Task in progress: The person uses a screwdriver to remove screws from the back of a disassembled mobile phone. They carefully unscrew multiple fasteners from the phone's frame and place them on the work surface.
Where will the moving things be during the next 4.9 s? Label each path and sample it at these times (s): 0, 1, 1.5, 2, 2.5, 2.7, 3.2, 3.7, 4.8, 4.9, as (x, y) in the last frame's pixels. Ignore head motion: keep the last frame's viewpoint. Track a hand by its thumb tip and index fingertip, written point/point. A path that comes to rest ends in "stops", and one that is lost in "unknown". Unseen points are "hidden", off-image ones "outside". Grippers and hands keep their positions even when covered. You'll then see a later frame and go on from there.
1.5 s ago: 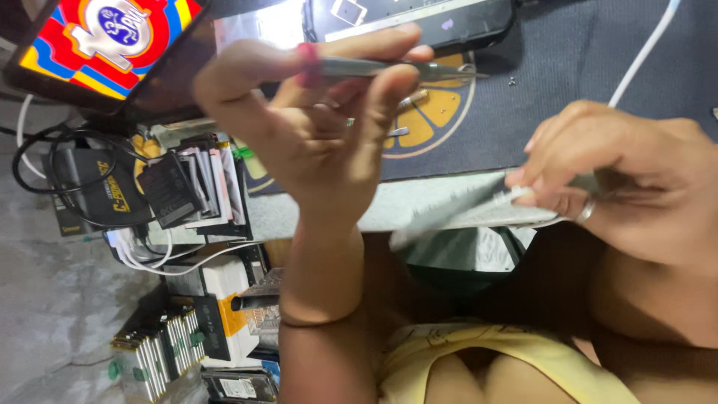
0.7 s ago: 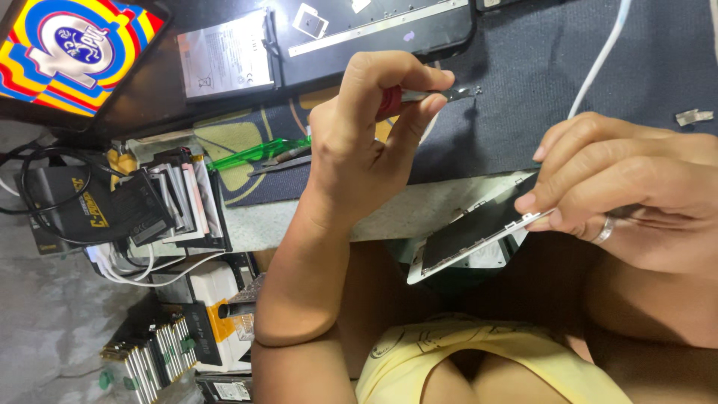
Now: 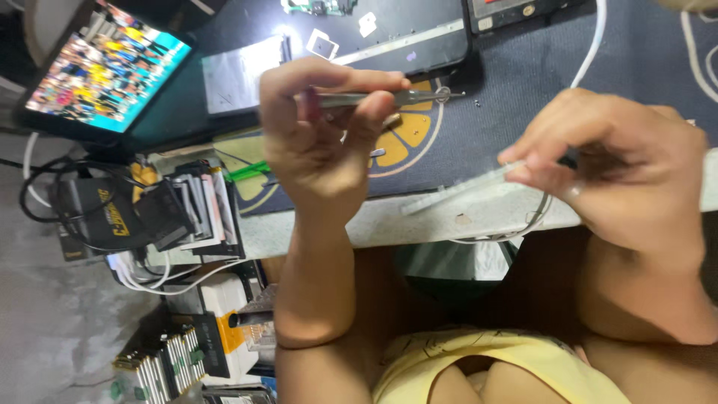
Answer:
white-framed phone screen assembly: (488, 182) (452, 156) stops
left hand: (383, 94)/(341, 76) (350, 89)/(312, 65) (349, 91)/(311, 67) (349, 91)/(311, 67) (352, 89)/(313, 69) (351, 91)/(312, 69) (351, 93)/(310, 71) (352, 89)/(314, 69) (355, 81)/(323, 71) (355, 83)/(323, 72)
right hand: (514, 170)/(534, 158) (470, 136)/(471, 109) (469, 139)/(472, 114) (469, 137)/(474, 115) (468, 136)/(474, 116) (466, 135)/(472, 112) (470, 138)/(478, 117) (468, 133)/(477, 114) (465, 135)/(479, 119) (466, 136)/(480, 121)

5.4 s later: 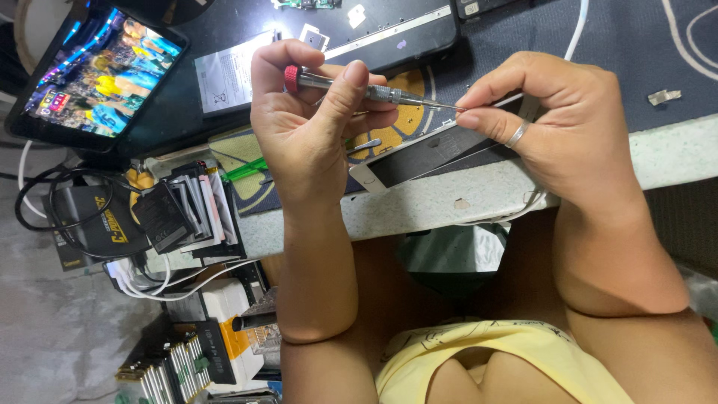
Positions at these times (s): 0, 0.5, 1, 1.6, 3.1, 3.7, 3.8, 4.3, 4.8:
silver precision screwdriver with red cap: (369, 92) (377, 166) (410, 173) (408, 166) (404, 163) (394, 155) (392, 153) (385, 145) (388, 154)
left hand: (352, 68)/(316, 51) (407, 150)/(347, 115) (447, 184)/(425, 148) (455, 163)/(403, 183) (446, 166)/(376, 181) (429, 165)/(386, 169) (424, 157)/(371, 165) (417, 155)/(334, 155) (423, 164)/(360, 158)

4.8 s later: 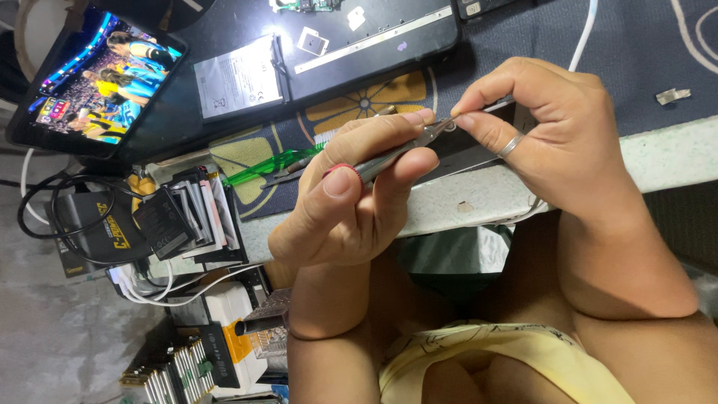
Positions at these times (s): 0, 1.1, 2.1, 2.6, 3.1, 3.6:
left hand: (424, 167)/(359, 163) (429, 170)/(368, 178) (429, 170)/(368, 171) (413, 162)/(374, 139) (400, 162)/(303, 169) (413, 175)/(331, 191)
right hand: (460, 120)/(471, 106) (460, 120)/(475, 107) (460, 117)/(473, 105) (454, 124)/(467, 96) (458, 130)/(478, 73) (466, 110)/(475, 94)

